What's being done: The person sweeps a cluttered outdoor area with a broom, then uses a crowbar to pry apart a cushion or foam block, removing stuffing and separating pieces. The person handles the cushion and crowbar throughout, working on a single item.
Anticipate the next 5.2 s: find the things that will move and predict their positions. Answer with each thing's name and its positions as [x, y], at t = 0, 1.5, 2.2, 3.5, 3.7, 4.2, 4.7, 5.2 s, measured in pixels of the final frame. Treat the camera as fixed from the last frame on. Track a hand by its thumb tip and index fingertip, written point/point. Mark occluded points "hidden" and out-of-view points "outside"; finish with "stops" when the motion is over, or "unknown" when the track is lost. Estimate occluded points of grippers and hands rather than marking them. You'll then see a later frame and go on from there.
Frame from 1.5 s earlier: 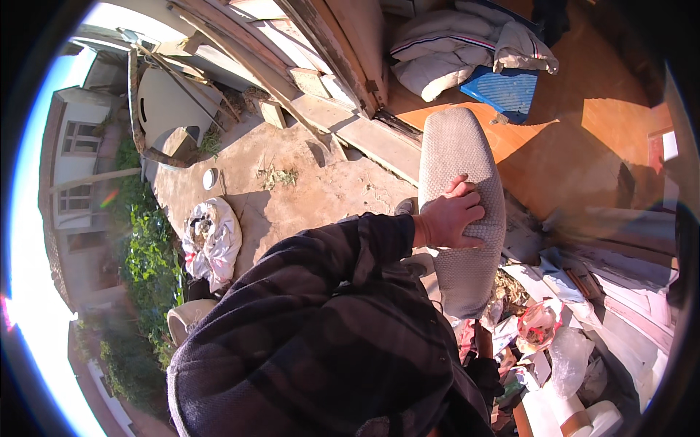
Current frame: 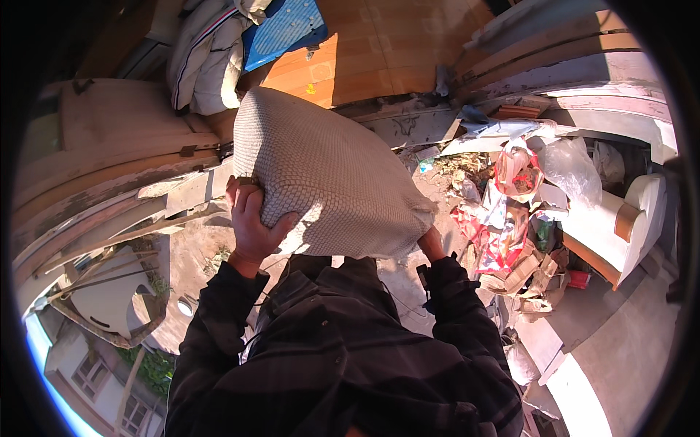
grey woven fabric cushion: [328, 180] [357, 224] [342, 226] [328, 211] [328, 211] [333, 212] stops
long dark crowbar rod: hidden [431, 246] [449, 265] [423, 274] [488, 321] [435, 288] [430, 280] [426, 272]
left hand: [294, 213]/[266, 193] [326, 238]/[300, 225] [302, 241]/[278, 227] [247, 243]/[230, 228] [243, 246]/[227, 234] [250, 251]/[237, 237] [247, 249]/[235, 235] [253, 250]/[241, 238]
right hand: [419, 231]/[419, 230] [439, 257]/[442, 264] [468, 285]/[471, 291] [444, 298]/[448, 301] [496, 332]/[499, 337] [459, 311]/[463, 314] [454, 305]/[458, 305] [447, 293]/[453, 295]

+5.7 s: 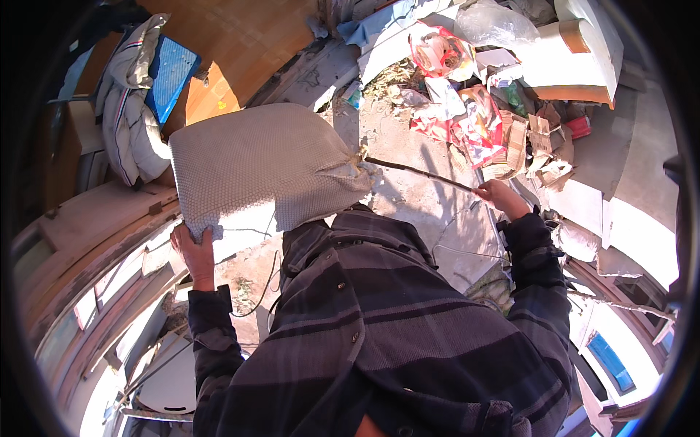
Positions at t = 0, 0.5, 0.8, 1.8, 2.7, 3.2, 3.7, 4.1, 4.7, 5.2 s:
grey woven fabric cushion: [266, 169] [267, 168] [269, 157] [235, 164] [247, 154] [281, 123] [275, 102] [268, 92] [271, 88] [268, 95]
long dark crowbar rod: [427, 174] [452, 135] [434, 229] [400, 270] [531, 163] [480, 216] [378, 168] [371, 186] [357, 207] [368, 190]
left hand: [207, 231]/[191, 227] [206, 218]/[189, 217] [210, 167]/[189, 168] [243, 124]/[220, 118] [272, 126]/[252, 119] [246, 91]/[221, 78] [229, 57]/[210, 51] [229, 34]/[215, 31] [222, 29]/[209, 30] [210, 47]/[195, 45]
right hand: [476, 194]/[482, 197] [481, 198]/[478, 203] [445, 235]/[449, 247] [395, 244]/[395, 254] [439, 207]/[433, 207] [431, 222]/[415, 221] [360, 197]/[352, 208] [344, 218]/[333, 226] [323, 241]/[315, 246] [338, 226]/[330, 234]

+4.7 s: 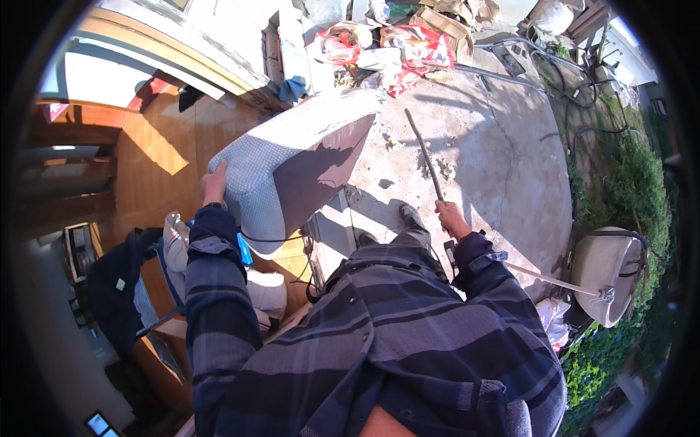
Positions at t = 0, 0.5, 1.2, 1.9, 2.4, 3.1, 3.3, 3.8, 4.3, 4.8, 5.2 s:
grey woven fabric cushion: [293, 162] [296, 163] [295, 195] [311, 212] [301, 217] [305, 244] [303, 262] [301, 273] [314, 268] [335, 270] [345, 275]
long dark crowbar rod: [427, 158] [420, 137] [436, 203] [445, 304] stops
left hand: [223, 161]/[215, 175] [228, 171]/[217, 186] [244, 261]/[255, 269] [293, 294]/[300, 298] [291, 302]/[297, 311] [322, 326]/[317, 333] [325, 319]/[325, 324] [284, 266]/[268, 268] [332, 282]/[325, 278] [362, 272]/[368, 276] [386, 272]/[391, 285]
right hand: [436, 202]/[437, 213] [431, 180]/[434, 191] [465, 218]/[471, 217] [465, 195]/[468, 195] [320, 134]/[313, 125] [324, 170]/[321, 165] [330, 198]/[325, 193] [350, 219]/[346, 216] [366, 215]/[356, 218] [382, 208]/[369, 225] [388, 223]/[379, 241]

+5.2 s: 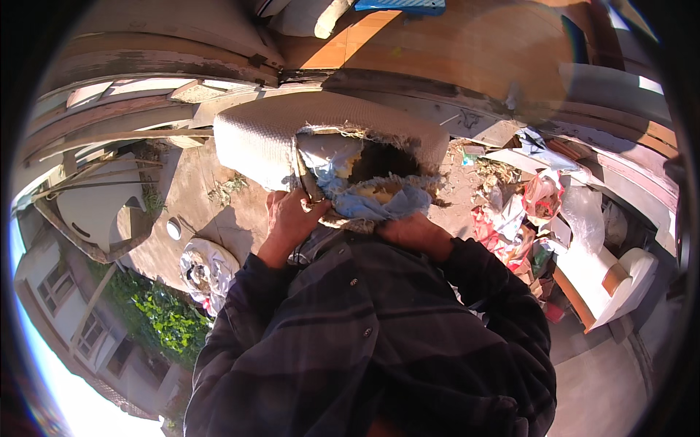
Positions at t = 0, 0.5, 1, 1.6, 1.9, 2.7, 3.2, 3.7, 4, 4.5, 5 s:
grey woven fabric cushion: [328, 151] [311, 155] [275, 171] [290, 169] [284, 165] [263, 174] [276, 167] [275, 164] [261, 172] [264, 166] [272, 175]
left hand: [324, 205]/[306, 204] [306, 202]/[297, 206] [275, 222]/[272, 224] [258, 227]/[269, 224] [261, 222]/[262, 207] [281, 219]/[258, 197] [289, 213]/[264, 194] [287, 207]/[265, 190] [282, 206]/[261, 190] [285, 202]/[259, 185] [319, 223]/[285, 199]
right hand: [379, 222]/[361, 205] [371, 219]/[373, 212] [324, 232]/[311, 222] [308, 240]/[309, 234] [299, 242]/[297, 233] [303, 192]/[305, 191] [324, 151]/[311, 143] [324, 149]/[310, 145] [302, 142]/[295, 139] [319, 115]/[322, 102] [338, 122]/[338, 115]

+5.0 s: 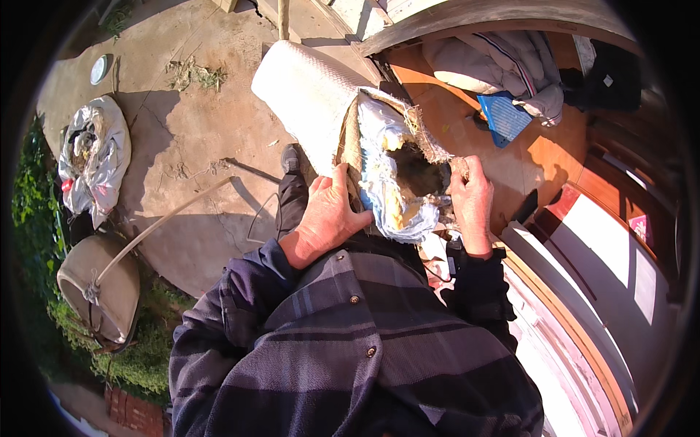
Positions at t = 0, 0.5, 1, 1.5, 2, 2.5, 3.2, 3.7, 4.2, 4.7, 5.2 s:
grey woven fabric cushion: [352, 133] [351, 137] [348, 144] [337, 151] [350, 141] [343, 139] [376, 128] [382, 148] [375, 161] [381, 149] [387, 150]
left hand: [368, 217]/[343, 165] [367, 209]/[345, 163] [338, 212]/[315, 172] [329, 218]/[294, 191] [325, 215]/[298, 170] [345, 197]/[313, 166] [397, 189]/[368, 143] [382, 215]/[371, 183] [362, 227]/[360, 200] [379, 229]/[386, 183] [386, 237]/[400, 194]
right hand: [456, 168]/[461, 165] [459, 160]/[466, 155] [437, 168]/[442, 166] [404, 188]/[412, 186] [416, 171]/[422, 170] [429, 161]/[432, 163] [449, 198]/[440, 199] [444, 216]/[450, 208] [435, 223]/[446, 211] [465, 207]/[466, 198] [470, 217]/[473, 206]

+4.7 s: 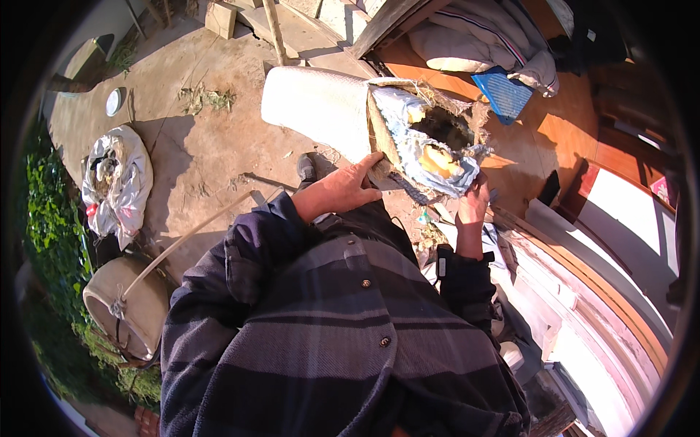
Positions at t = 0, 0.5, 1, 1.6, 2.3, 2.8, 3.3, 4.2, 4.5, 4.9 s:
grey woven fabric cushion: [372, 126] [378, 126] [381, 131] [382, 131] [395, 133] [415, 140] [418, 142] [430, 133] [437, 129] [449, 122]
left hand: [378, 197]/[379, 154] [387, 206]/[396, 163] [388, 206]/[403, 172] [386, 190]/[397, 177] [360, 138]/[338, 129] [376, 132]/[361, 123] [382, 134]/[369, 132] [391, 128]/[377, 132] [411, 102]/[394, 99] [429, 84]/[417, 68]
right hand: [469, 173]/[469, 165] [477, 182]/[478, 172] [475, 196]/[483, 181] [479, 199]/[477, 185] [481, 196]/[476, 187] [471, 209]/[466, 201] [478, 223]/[478, 223] [439, 174]/[449, 166] [421, 224]/[423, 223] [357, 225]/[356, 223]

